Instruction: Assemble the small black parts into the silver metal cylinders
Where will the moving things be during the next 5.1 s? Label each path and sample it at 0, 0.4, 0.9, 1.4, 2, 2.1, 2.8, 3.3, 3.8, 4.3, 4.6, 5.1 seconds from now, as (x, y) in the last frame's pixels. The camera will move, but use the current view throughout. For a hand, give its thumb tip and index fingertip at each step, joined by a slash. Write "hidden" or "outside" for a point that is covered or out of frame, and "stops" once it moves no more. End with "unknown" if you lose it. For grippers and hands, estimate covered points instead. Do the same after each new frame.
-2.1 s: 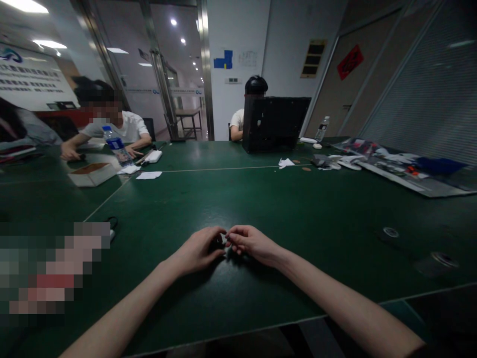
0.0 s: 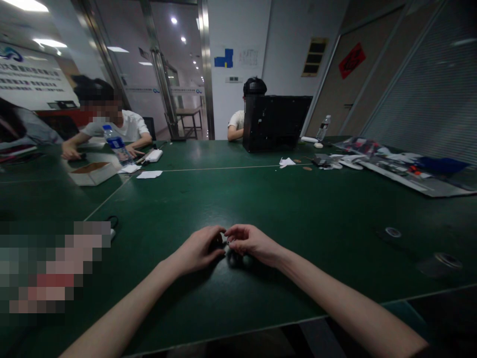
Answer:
large silver metal cylinder: (438, 265) (438, 265) (438, 265) (438, 265) (438, 265) (438, 265) (333, 237) (226, 252) (231, 252) (227, 251) (227, 249) (226, 246)
left hand: (224, 252)/(228, 237) (224, 252)/(229, 236) (223, 253)/(228, 235) (225, 253)/(229, 236) (224, 252)/(229, 236) (224, 252)/(229, 237) (223, 254)/(228, 237) (221, 252)/(225, 240) (221, 252)/(227, 240) (220, 253)/(223, 248) stops
right hand: (230, 248)/(226, 237) (231, 248)/(225, 249) (389, 222)/(389, 216) (399, 228)/(398, 226) (397, 234)/(397, 226) (401, 235)/(404, 226) (340, 240)/(331, 229) (233, 265)/(217, 240) (239, 265)/(222, 248) (227, 268)/(225, 248) (225, 268)/(225, 245) (227, 267)/(223, 244)

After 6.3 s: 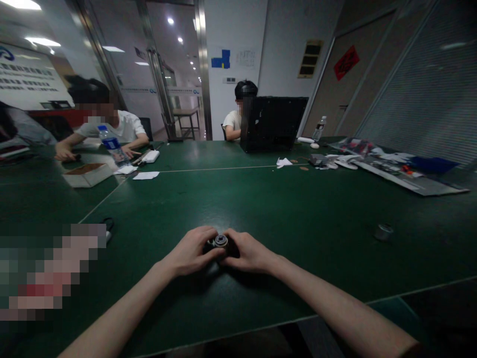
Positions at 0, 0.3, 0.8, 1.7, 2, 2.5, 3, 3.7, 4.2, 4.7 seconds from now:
small black part: hidden hidden hidden hidden hidden hidden hidden hidden (223, 235) (225, 225)
left hand: (224, 249)/(218, 247) (224, 250)/(218, 247) (225, 251)/(219, 247) (224, 257)/(219, 249) (224, 257)/(218, 250) (223, 257)/(218, 251) (223, 257)/(218, 251) (222, 252)/(218, 249) (222, 246)/(220, 247) (219, 252)/(224, 224)
right hand: (224, 265)/(222, 246) (224, 265)/(221, 245) (225, 265)/(220, 244) (225, 266)/(218, 248) (225, 267)/(219, 249) (225, 267)/(221, 250) (224, 267)/(220, 250) (222, 269)/(223, 252) (220, 266)/(225, 253) (220, 252)/(224, 243)

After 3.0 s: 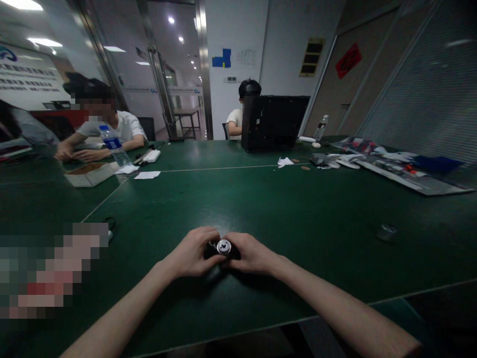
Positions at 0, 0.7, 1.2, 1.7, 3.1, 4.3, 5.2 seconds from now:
large silver metal cylinder: (224, 249) (224, 247) (225, 245) (227, 237) (225, 234) (223, 241) (225, 242)
small black part: hidden hidden (225, 234) (226, 225) hidden hidden hidden
left hand: (224, 257)/(219, 250) (223, 252)/(219, 249) (223, 246)/(221, 247) (221, 252)/(225, 224) (224, 249)/(225, 224) (218, 252)/(228, 227) (224, 255)/(230, 231)
right hand: (226, 267)/(221, 249) (223, 269)/(225, 252) (221, 266)/(226, 252) (221, 251)/(225, 243) (230, 239)/(224, 236) (226, 251)/(222, 233) (222, 252)/(225, 237)

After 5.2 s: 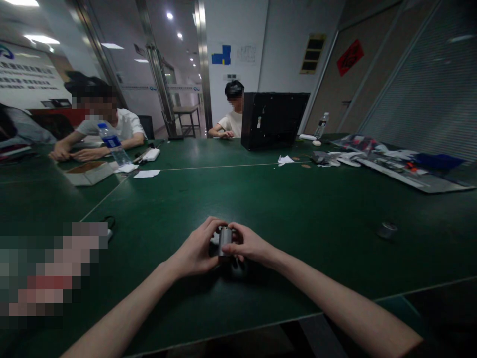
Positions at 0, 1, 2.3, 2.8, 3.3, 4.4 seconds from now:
left hand: (224, 254)/(230, 229) (227, 256)/(226, 228) (221, 253)/(230, 227) (226, 256)/(230, 234) (222, 244)/(226, 232) (226, 254)/(224, 240)
right hand: (222, 250)/(225, 236) (225, 238)/(224, 235) (223, 253)/(220, 232) (226, 254)/(224, 235) stops

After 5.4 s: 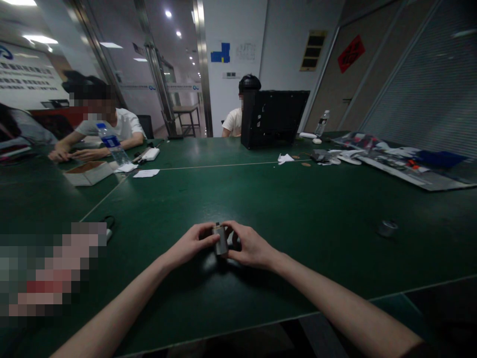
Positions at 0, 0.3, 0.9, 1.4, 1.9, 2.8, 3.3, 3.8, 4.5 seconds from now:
large silver metal cylinder: (220, 241) (220, 239) (223, 245) (221, 244) (219, 246) (376, 238) (432, 261) stops
small black part: (218, 224) (220, 232) (225, 238) (235, 246) (235, 246) (236, 248) (236, 248) (236, 248) (232, 252)
left hand: (222, 237)/(225, 235) (224, 247)/(223, 235) (228, 255)/(227, 241) (226, 255)/(224, 241) (220, 256)/(224, 240) (216, 252)/(221, 240) stops
right hand: (225, 257)/(219, 229) (233, 236)/(224, 227) (228, 233)/(227, 232) (237, 249)/(234, 247) (231, 251)/(225, 233) (365, 239)/(381, 230) (417, 256)/(440, 250) (322, 239)/(325, 227) (234, 255)/(231, 254)

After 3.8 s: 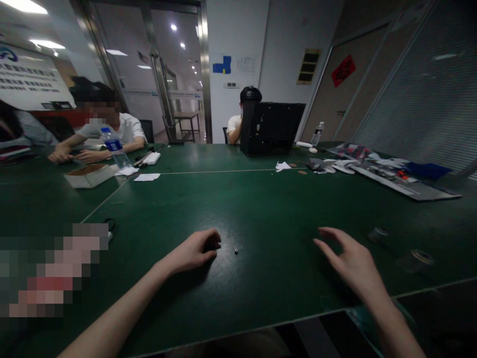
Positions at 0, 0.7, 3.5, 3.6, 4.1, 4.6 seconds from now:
small silver metal cylinder: (378, 236) (378, 236) (376, 235) (372, 231) (244, 238) (225, 253)
right hand: (318, 243)/(320, 232) (235, 257)/(231, 257) (374, 231)/(376, 229) (370, 231)/(370, 228) (251, 243)/(242, 230) (226, 265)/(221, 249)

